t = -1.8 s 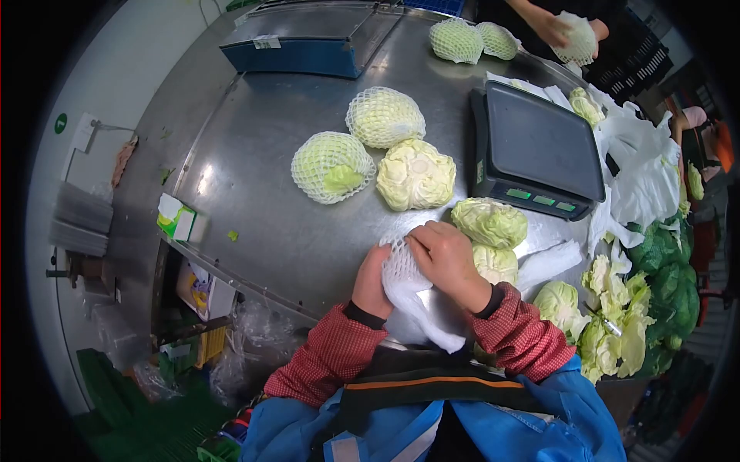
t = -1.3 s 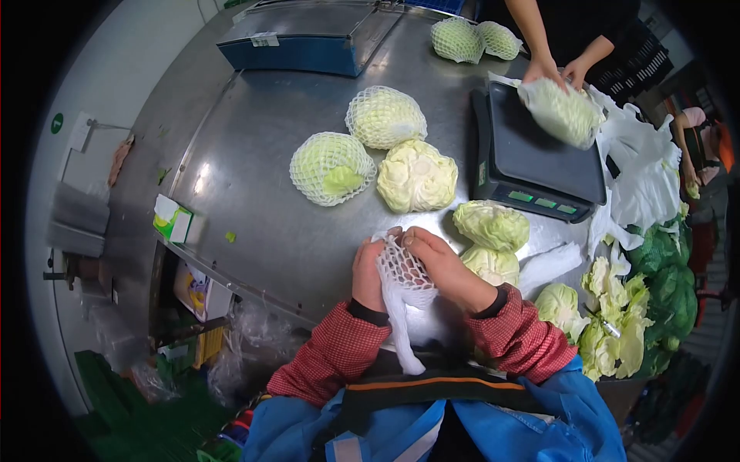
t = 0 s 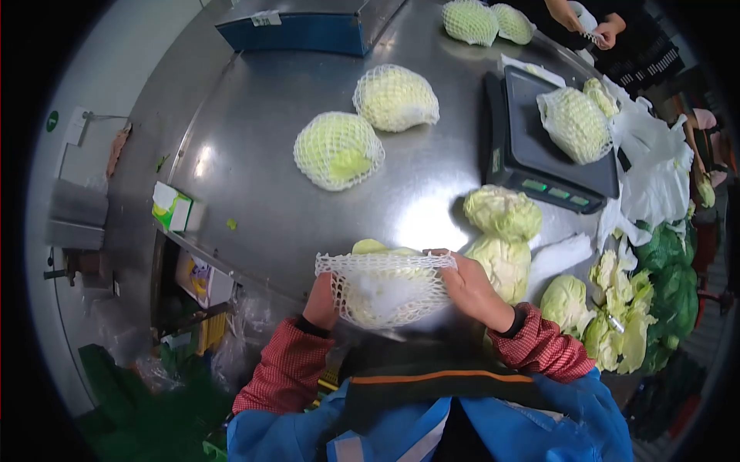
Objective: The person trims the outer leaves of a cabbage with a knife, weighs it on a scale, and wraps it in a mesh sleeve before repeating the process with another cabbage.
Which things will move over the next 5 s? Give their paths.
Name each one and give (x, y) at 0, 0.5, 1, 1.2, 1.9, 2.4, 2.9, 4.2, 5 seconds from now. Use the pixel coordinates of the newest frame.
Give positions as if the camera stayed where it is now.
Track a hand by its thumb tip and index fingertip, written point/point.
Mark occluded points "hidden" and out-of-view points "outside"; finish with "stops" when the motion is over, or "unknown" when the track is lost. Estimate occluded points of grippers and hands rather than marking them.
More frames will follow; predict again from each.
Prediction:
pale cabbage: (385, 283) (407, 320) (426, 342) (429, 345) (368, 214) (386, 223) stops
white mesh sleeve: (385, 289) (406, 317) (421, 334) (427, 343) (370, 215) (389, 224) stops
white mesh sleeve: (560, 256) (560, 256) (560, 256) (560, 256) (560, 256) (560, 256) (601, 329) (549, 334) (513, 303)
left hand: (329, 259)/(360, 258) (368, 310)/(376, 304) (385, 319)/(400, 313) (390, 329)/(396, 304) (349, 231)/(339, 218) (474, 270)/(465, 241) (571, 289)/(567, 271) (559, 307)/(556, 310) (483, 317)/(485, 304)
right hand: (442, 265)/(432, 258) (459, 296)/(450, 302) (456, 304)/(437, 302) (454, 321)/(436, 314) (493, 283)/(484, 290) (583, 245)/(592, 245) (613, 275)/(606, 271) (588, 293)/(581, 298) (541, 275)/(538, 268)

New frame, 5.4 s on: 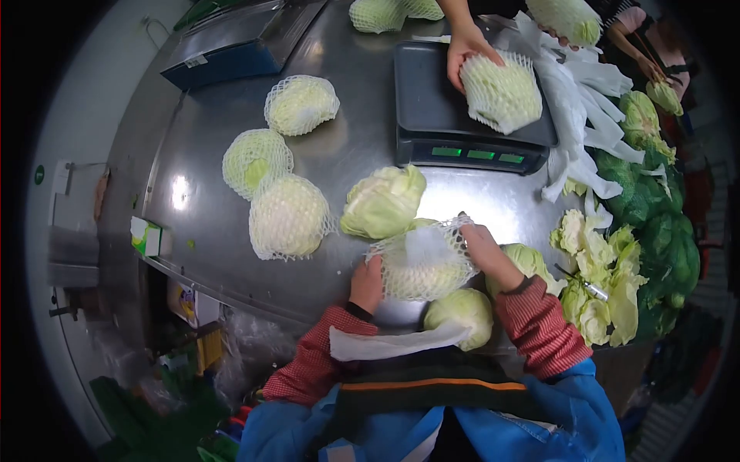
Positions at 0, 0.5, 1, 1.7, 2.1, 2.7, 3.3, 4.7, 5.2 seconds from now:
large pale green cabbage: (421, 260) (419, 291) (425, 298) (454, 256) (439, 255) (428, 150) (430, 101) stops
white mesh sleeve: (423, 261) (424, 286) (421, 295) (443, 249) (427, 252) (418, 150) (425, 103) (432, 100) (432, 100)
white mesh sleeve: (397, 343) (397, 343) (397, 343) (397, 343) (414, 337) (494, 297) (504, 295) (459, 358) (449, 352)
left hand: (373, 254)/(381, 258) (393, 308)/(392, 288) (403, 324)/(392, 287) (416, 270)/(434, 248) (407, 268)/(428, 249) (402, 146)/(407, 133) (416, 88)/(407, 88) (480, 288)/(487, 286) (460, 292)/(472, 280)
right hand: (459, 225)/(457, 239) (462, 264)/(459, 275) (468, 278)/(442, 276) (506, 269)/(483, 281) (443, 346)/(451, 319) (513, 315)/(509, 303) (511, 311)/(502, 295) (517, 297)/(517, 295) (492, 313)/(488, 309)

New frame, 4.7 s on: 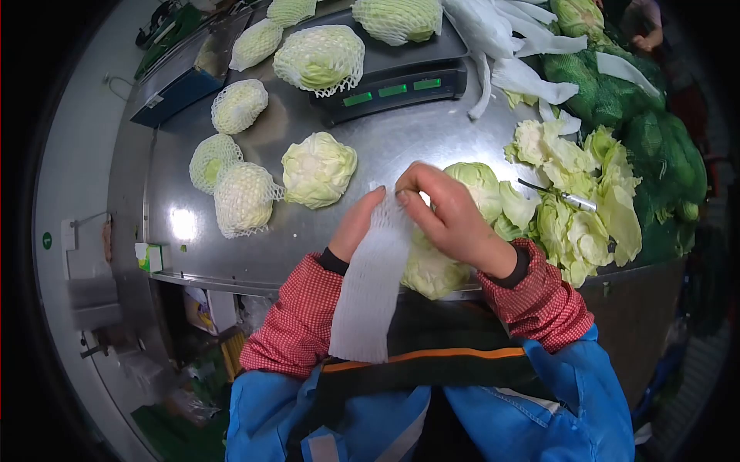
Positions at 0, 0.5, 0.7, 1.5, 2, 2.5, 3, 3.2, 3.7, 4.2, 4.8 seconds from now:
crinkled pale green cabbage: (318, 170) (318, 170) (318, 170) (314, 169) (329, 232) (343, 262) (350, 264) (350, 263) (324, 205) (336, 211) (414, 141)
white mesh sleeve: (372, 281) (383, 282) (373, 278) (332, 163) (344, 236) (346, 265) (354, 266) (355, 262) (332, 208) (342, 213) (415, 142)
left hand: (390, 205)/(404, 203) (385, 219)/(402, 206) (350, 217)/(364, 211) (297, 148)/(292, 148) (272, 218)/(306, 225) (312, 269)/(317, 258) (313, 267)/(322, 269) (317, 260)/(328, 260) (308, 244)/(312, 239) (313, 244)/(320, 241) (287, 109)/(277, 105)
right hand: (404, 195)/(411, 195) (411, 229)/(411, 228) (382, 277)/(374, 273) (363, 149)/(356, 166) (391, 204)/(383, 220) (359, 224)/(373, 238) (354, 228)/(360, 241) (359, 233)/(363, 242) (361, 211)/(352, 212) (379, 183)/(379, 198) (451, 143)/(425, 142)

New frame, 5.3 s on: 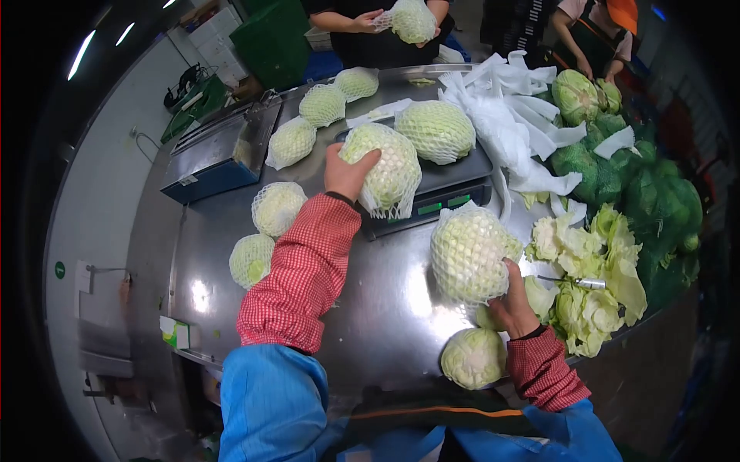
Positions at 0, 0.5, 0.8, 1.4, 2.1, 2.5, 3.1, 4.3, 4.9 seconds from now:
large pale green cabbage: (383, 166) (298, 289) (327, 317) (350, 326) (386, 349) (353, 340) (272, 245) stops
white mesh sleeve: (383, 169) (299, 290) (329, 319) (351, 328) (387, 351) (354, 342) (272, 245) stops
crinkled pale green cabbage: (472, 254) (374, 171) (377, 176) (377, 176) (377, 176) (377, 176) (377, 176) (272, 182) (267, 185)
white mesh sleeve: (472, 254) (371, 173) (376, 178) (376, 178) (376, 178) (376, 178) (376, 178) (272, 183) (267, 185)
mesh-wrapped cabbage: (435, 131) (435, 131) (435, 131) (429, 130) (532, 196) (502, 219) (325, 268) (347, 264) (347, 264)
small green cabbage: (503, 297) (503, 297) (503, 297) (503, 297) (503, 297) (503, 297) (503, 297) (503, 297) (483, 293)
left hand: (372, 153)/(345, 149) (269, 290)/(285, 274) (293, 322)/(306, 307) (317, 334)/(322, 316) (353, 355)/(365, 339) (318, 344)/(323, 327) (259, 239)/(234, 233) (262, 180)/(235, 178) (475, 353)/(462, 330)
right hand: (505, 260)/(484, 251) (391, 157)/(393, 173) (460, 115)/(484, 128) (448, 112)/(454, 120) (570, 192)/(549, 188) (545, 208)/(523, 205) (348, 261)/(362, 252) (510, 286)/(523, 288) (483, 294)/(505, 271)

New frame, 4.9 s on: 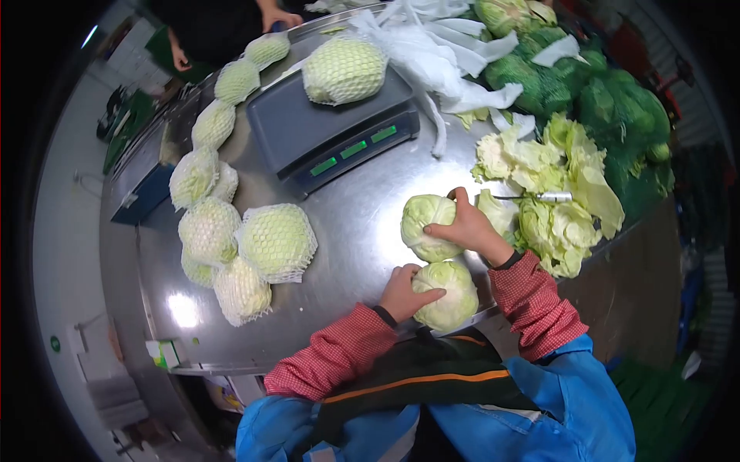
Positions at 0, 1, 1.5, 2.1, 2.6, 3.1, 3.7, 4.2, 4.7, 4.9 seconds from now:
mesh-wrapped cabbage: (343, 69) (343, 69) (289, 72) (228, 117) (247, 121) stops
small green cabbage: (431, 226) (438, 209) (438, 209) (437, 211) (388, 129) (377, 79) stops
small green cabbage: (445, 295) (390, 277) stops
white mesh sleeve: hidden hidden hidden (428, 117) hidden hidden hidden (446, 130) (427, 338) (419, 327)
dark digital scale: (333, 125) (333, 125) (333, 125) (333, 125) (333, 125) (333, 125) (349, 107) stops
left hand: (439, 293)/(420, 271) (316, 120)/(288, 121) (260, 77)/(266, 78) (236, 126)/(205, 125) (324, 238)/(324, 230) (310, 242)/(298, 232) (289, 138)/(288, 144) (349, 212)/(351, 202) (436, 277)/(437, 279) (415, 280)/(422, 278)
right hand: (429, 228)/(450, 198) (404, 62)/(410, 74) (319, 75)/(329, 69) (440, 212)/(444, 184) (396, 103)/(400, 107) (408, 104)/(417, 104) (414, 117)/(429, 108) (450, 164)/(458, 161) (448, 262)/(452, 249) (437, 276)/(442, 264)

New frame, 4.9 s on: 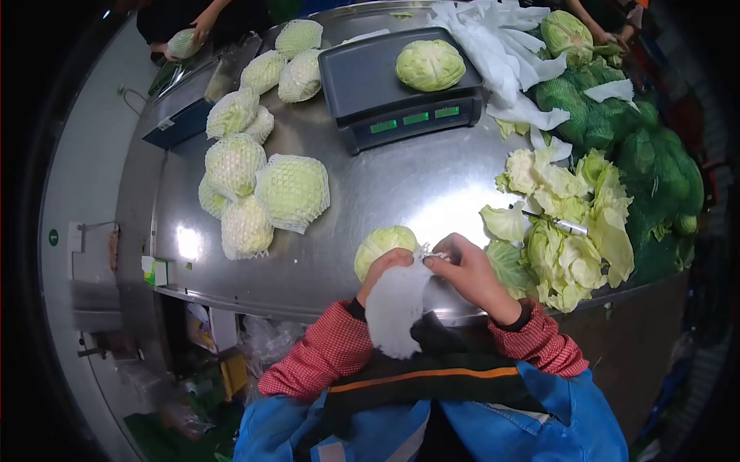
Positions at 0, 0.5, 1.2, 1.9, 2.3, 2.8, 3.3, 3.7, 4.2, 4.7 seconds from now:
small green cabbage: (385, 251) (385, 251) (385, 251) (385, 286) (382, 276) (405, 203) stops
white mesh sleeve: (397, 304) (387, 304) (384, 263) (385, 286) (386, 277) (408, 195) stops
white mesh sleeve: hidden hidden hidden hidden hidden (464, 178) (440, 240) (429, 235) (439, 154) (434, 70)
left hand: (409, 259)/(416, 260) (385, 253)/(395, 252) (358, 249)/(352, 241) (358, 282)/(367, 281) (344, 293)/(340, 276) (448, 165)/(447, 156) (452, 191)/(457, 188) (425, 193)/(433, 189) (425, 159)/(425, 160) (401, 53)/(401, 58)
right hand: (430, 261)/(439, 252) (404, 277)/(402, 273) (436, 260)/(435, 256) (426, 274)/(410, 280) (488, 188)/(494, 174) (476, 184)/(478, 182) (464, 179)/(465, 176) (451, 175)/(459, 168) (486, 134)/(470, 131) (476, 57)/(465, 71)

